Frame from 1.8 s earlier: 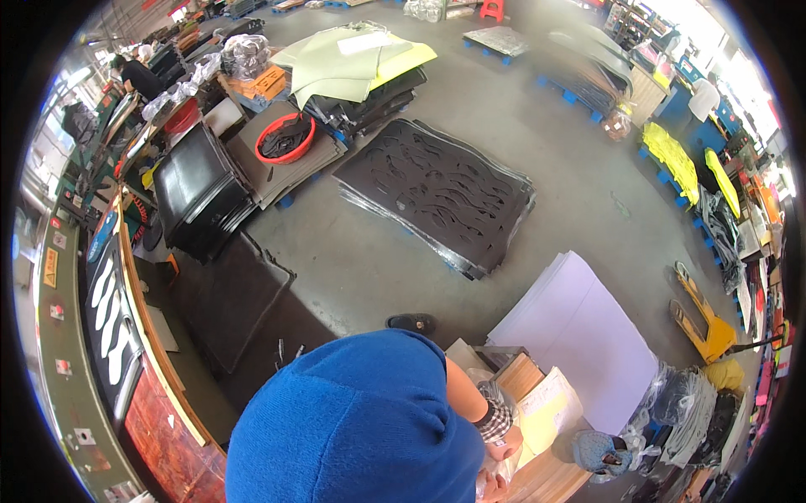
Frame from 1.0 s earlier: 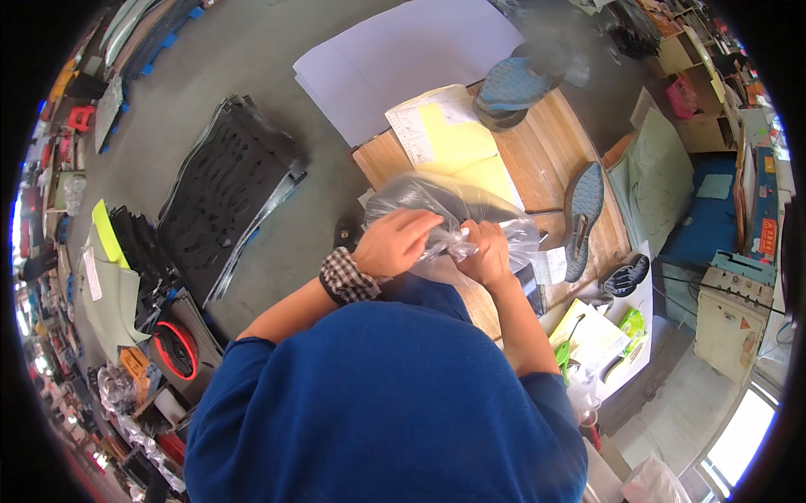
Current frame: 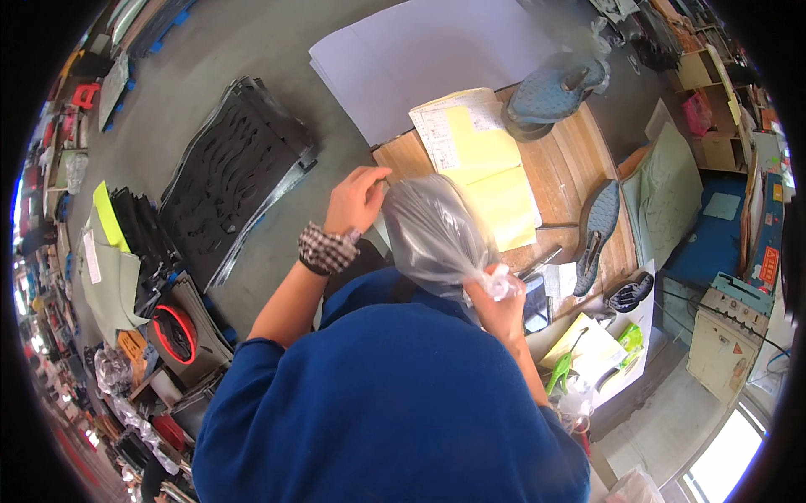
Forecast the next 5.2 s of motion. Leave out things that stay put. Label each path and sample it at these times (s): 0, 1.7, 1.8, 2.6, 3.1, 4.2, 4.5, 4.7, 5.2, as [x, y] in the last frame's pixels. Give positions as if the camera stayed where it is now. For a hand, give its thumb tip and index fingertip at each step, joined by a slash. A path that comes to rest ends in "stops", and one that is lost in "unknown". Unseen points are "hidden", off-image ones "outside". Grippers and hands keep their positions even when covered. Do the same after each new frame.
clear plastic bag of dark pieces: [438, 236] [480, 228] [480, 228] [488, 234] [478, 237] [488, 253] [478, 249] [473, 250] [379, 234]
small white label: [443, 153] [441, 160] [441, 160] [435, 146] [349, 93] [471, 226] [464, 229] [460, 231] [431, 227]
left hand: [379, 188]/[388, 174] [441, 139]/[437, 138] [440, 138]/[435, 141] [433, 138]/[426, 135] [354, 105]/[347, 104] [460, 261]/[476, 222] [450, 261]/[470, 226] [444, 247]/[458, 214] [349, 216]/[356, 199]
right hand: [465, 281]/[475, 284] [465, 259]/[475, 260] [464, 258]/[475, 258] [464, 257]/[474, 255] [464, 253]/[476, 254] [476, 277]/[499, 255] [471, 274]/[485, 253] [471, 265]/[484, 254] [466, 273]/[469, 269]

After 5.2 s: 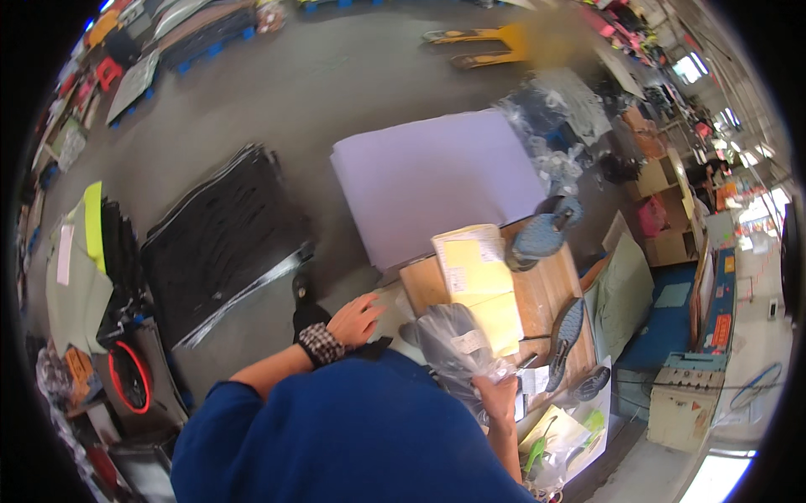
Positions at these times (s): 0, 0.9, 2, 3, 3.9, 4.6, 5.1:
clear plastic bag of dark pieces: [453, 346] [374, 224] [382, 161] [467, 142] [520, 101] stops
small white label: [469, 341] [382, 211] [392, 150] hidden [525, 102] [525, 102] hidden
left hand: [375, 321]/[386, 308] [265, 228]/[264, 225] [297, 89]/[297, 90] [388, 39]/[389, 43] [429, 30]/[430, 34] [416, 42]/[417, 47] [351, 46]/[350, 53]
right hand: [478, 375]/[479, 372] [332, 191]/[346, 194] [373, 80]/[376, 89] [506, 90]/[501, 92] [496, 25]/[502, 34] outside outside

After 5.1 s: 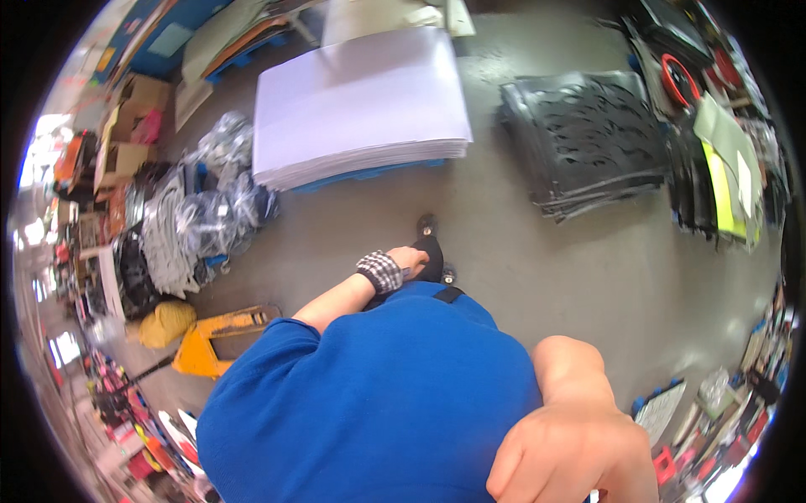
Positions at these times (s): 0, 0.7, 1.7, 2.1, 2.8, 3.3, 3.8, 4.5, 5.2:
left hand: [422, 267]/[425, 260] [462, 134]/[462, 132] [470, 8]/[470, 12] [479, 2]/[479, 7] outside outside outside outside unknown
right hand: outside [642, 115]/[651, 94] [547, 24]/[549, 24] outside outside outside unknown

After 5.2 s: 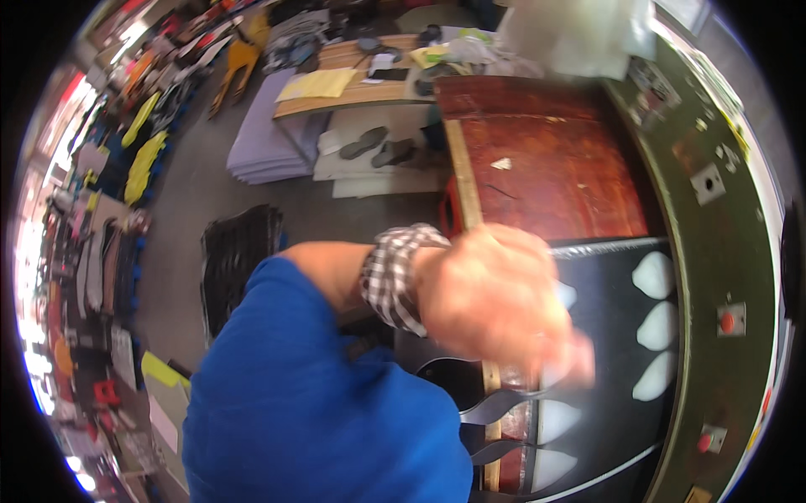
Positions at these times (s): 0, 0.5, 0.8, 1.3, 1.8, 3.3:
black sheet with sole-shaped cutouts: [602, 365] [411, 109] hidden hidden hidden hidden
blue sole-shaped cutting die with white tag: [561, 424] [534, 231] [487, 108] [366, 76] [331, 59] [302, 54]
left hand: [538, 336]/[569, 327] [312, 246]/[323, 232] [199, 114]/[202, 98] [220, 78]/[235, 73] [282, 101]/[286, 102] [326, 112]/[331, 109]
right hand: [550, 488]/outside [520, 357]/[565, 357] [449, 226]/[508, 222] [377, 99]/[403, 90] [340, 68]/[353, 62] [387, 64]/[402, 51]

